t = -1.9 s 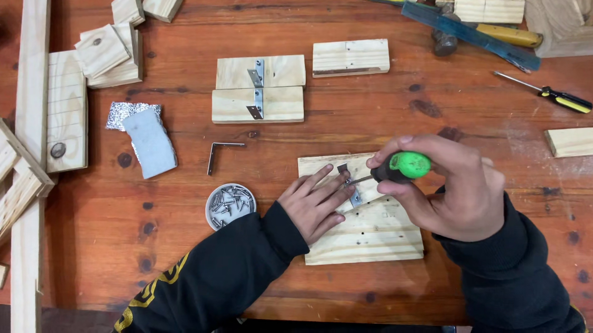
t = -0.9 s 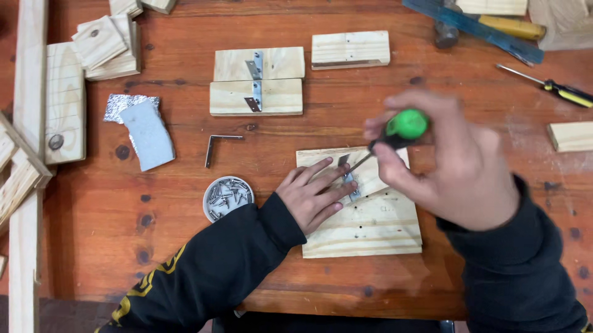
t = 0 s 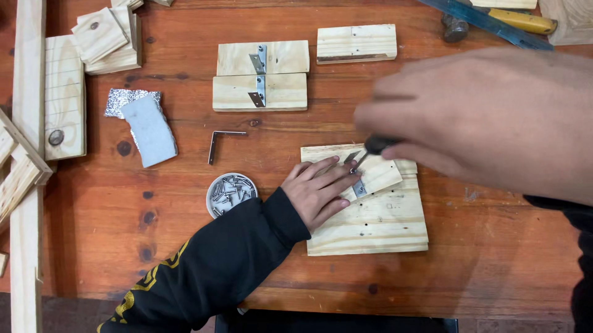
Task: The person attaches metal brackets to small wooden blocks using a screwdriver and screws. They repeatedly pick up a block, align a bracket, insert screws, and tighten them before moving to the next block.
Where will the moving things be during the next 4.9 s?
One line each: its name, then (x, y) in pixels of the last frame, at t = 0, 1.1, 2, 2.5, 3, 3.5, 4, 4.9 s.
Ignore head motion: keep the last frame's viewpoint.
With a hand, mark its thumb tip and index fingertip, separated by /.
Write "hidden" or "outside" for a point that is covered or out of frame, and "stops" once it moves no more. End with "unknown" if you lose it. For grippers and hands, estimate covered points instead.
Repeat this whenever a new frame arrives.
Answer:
green and black screwdriver: (375, 143) (374, 128) (394, 123) (404, 120) (376, 131) (393, 129) (439, 165) (416, 165)
left hand: (348, 202)/(359, 176) (347, 200)/(361, 176) (351, 199)/(363, 174) (352, 198)/(364, 172) (351, 198)/(364, 171) (351, 199)/(361, 172) (241, 206)/(238, 196) (358, 196)/(359, 174)
right hand: (391, 164)/(376, 138) (386, 143)/(379, 112) (388, 146)/(404, 104) (393, 140)/(407, 108) (389, 160)/(390, 123) (393, 143)/(387, 118) (459, 168)/(457, 146) (411, 185)/(419, 142)

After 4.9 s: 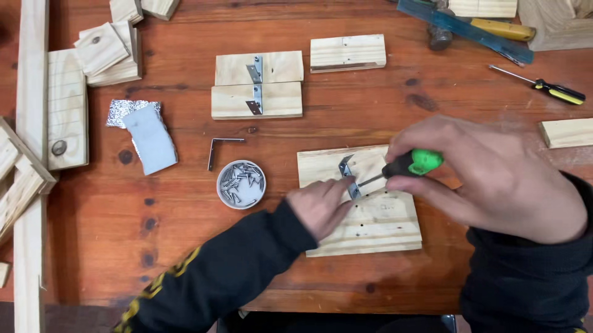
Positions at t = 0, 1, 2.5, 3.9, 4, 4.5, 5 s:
green and black screwdriver: (397, 169) (417, 158) (429, 159) (375, 207) (374, 205) (432, 203) (500, 195)
left hand: (349, 201)/(350, 179) (353, 193)/(356, 188) (352, 195)/(355, 189) (357, 196)/(358, 191) (358, 196)/(359, 190) (358, 199)/(356, 193) (246, 200)/(236, 199)
right hand: (394, 188)/(398, 148) (388, 186)/(394, 147) (370, 194)/(388, 148) (391, 215)/(376, 175) (426, 187)/(385, 178) (463, 205)/(444, 181) (506, 215)/(517, 216)

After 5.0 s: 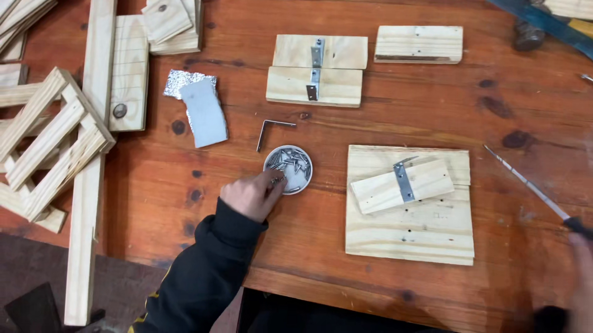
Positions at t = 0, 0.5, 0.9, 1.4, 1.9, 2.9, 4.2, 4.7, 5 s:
green and black screwdriver: (565, 219) (516, 187) stops
small pale wooden block: (402, 185) (402, 185) (402, 185) (402, 185) (402, 185) (426, 83) stops
metal L-bracket: (403, 179) (403, 179) (360, 158) (261, 125) stops
small pale wooden block: (321, 52) (321, 52) (321, 52) (321, 52) (321, 52) (321, 52) (416, 130) (421, 192) (402, 177)
metal L-bracket: (317, 53) (317, 53) (317, 53) (317, 53) (317, 53) (317, 53) (410, 129) (417, 186) (396, 168)
left hand: (284, 182)/(274, 180) (307, 196)/(291, 154) (294, 195)/(271, 155) (270, 150)/(258, 132) (257, 139)/(252, 139) (265, 138)/(247, 117) (363, 111)/(364, 82) (393, 137)/(400, 114) (358, 148)/(359, 121)
right hand: (564, 241)/(577, 245) (456, 210)/(461, 173) (372, 139)/(376, 142) (282, 125)/(282, 124) (344, 176)/(336, 142) (435, 101)/(438, 76) (442, 190)/(460, 143) (388, 239)/(418, 216) (438, 240)/(452, 225)

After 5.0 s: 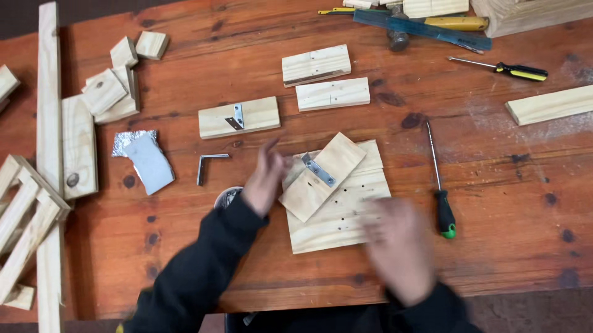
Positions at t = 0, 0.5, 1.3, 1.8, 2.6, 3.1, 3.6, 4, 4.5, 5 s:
green and black screwdriver: (439, 185) (482, 162) (354, 142) (352, 139) (312, 164) (329, 170) (317, 164) (318, 150) stops
small pale wooden block: (322, 176) (341, 179) (344, 180) (343, 181) (334, 190) (304, 191) (323, 191) (328, 193) (321, 195) (321, 194)
metal L-bracket: (317, 169) (332, 177) (338, 178) (336, 179) (330, 187) (305, 185) (317, 186) (321, 191) stops
left hand: (280, 161)/(281, 138) (323, 217)/(317, 186) (335, 180)/(335, 178) (334, 181)/(332, 179) (344, 212)/(326, 175) (248, 282)/(283, 292) (320, 197)/(318, 183) (322, 191)/(315, 192) (320, 191)/(315, 191) (320, 191)/(320, 186)
right hand: (364, 220)/(372, 204) (476, 172)/(514, 153) (345, 154)/(355, 118) (345, 145)/(359, 107) (325, 181)/(316, 168) (323, 192)/(377, 160) (322, 187)/(336, 153) (333, 185)/(323, 167) (344, 168)/(305, 168) (325, 186)/(314, 171)

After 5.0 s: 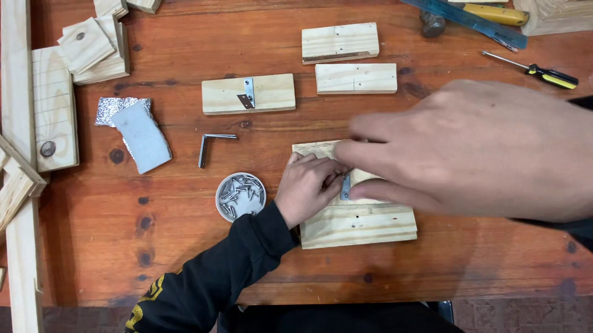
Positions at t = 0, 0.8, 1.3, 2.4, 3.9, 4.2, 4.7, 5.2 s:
small pale wooden block: (350, 185) (350, 185) (351, 185) (337, 186) (346, 183) stops
metal L-bracket: (346, 185) (346, 184) (346, 185) (351, 166) stops
left hand: (339, 179)/(340, 174) (346, 178)/(340, 177) (343, 177)/(333, 181) (253, 188)/(246, 190) (350, 200)/(342, 192) (348, 198)/(338, 198) (346, 199)/(342, 193) (347, 193)/(350, 189)
right hand: (375, 181)/(362, 163) (377, 179)/(367, 154) (406, 165)/(365, 169) (415, 202)/(422, 146) (389, 204)/(385, 206) (375, 218)/(369, 172) (445, 177)/(349, 188) (408, 204)/(365, 183)

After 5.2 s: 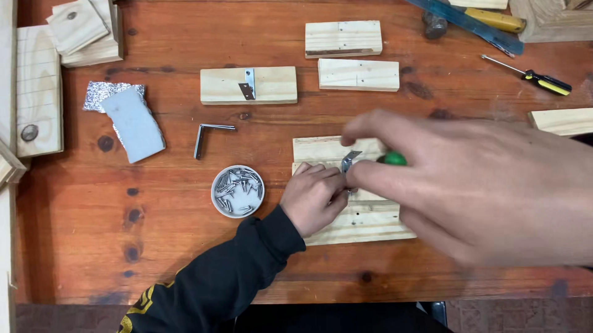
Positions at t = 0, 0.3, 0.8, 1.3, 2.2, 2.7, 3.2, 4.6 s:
green and black screwdriver: (385, 163) (387, 173) hidden hidden (548, 162) (494, 181) stops
small pale wooden block: (347, 181) (346, 178) (352, 179) (356, 179) (363, 179) (366, 178) (355, 177) (316, 175)
metal L-bracket: (348, 163) (348, 163) (348, 163) (348, 163) (348, 163) (348, 163) (348, 169) (263, 153)
left hand: (343, 193)/(345, 190) (343, 192)/(344, 191) (346, 198)/(346, 191) (346, 197)/(349, 194) (353, 191)/(352, 189) (364, 188)/(347, 184) (359, 182)/(345, 189) (255, 197)/(235, 174)
right hand: (408, 203)/(365, 181) (435, 192)/(388, 202) (415, 192)/(386, 201) (419, 200)/(382, 206) (539, 188)/(547, 173) (450, 178)/(475, 166) (348, 158)/(355, 160) (276, 148)/(273, 149)

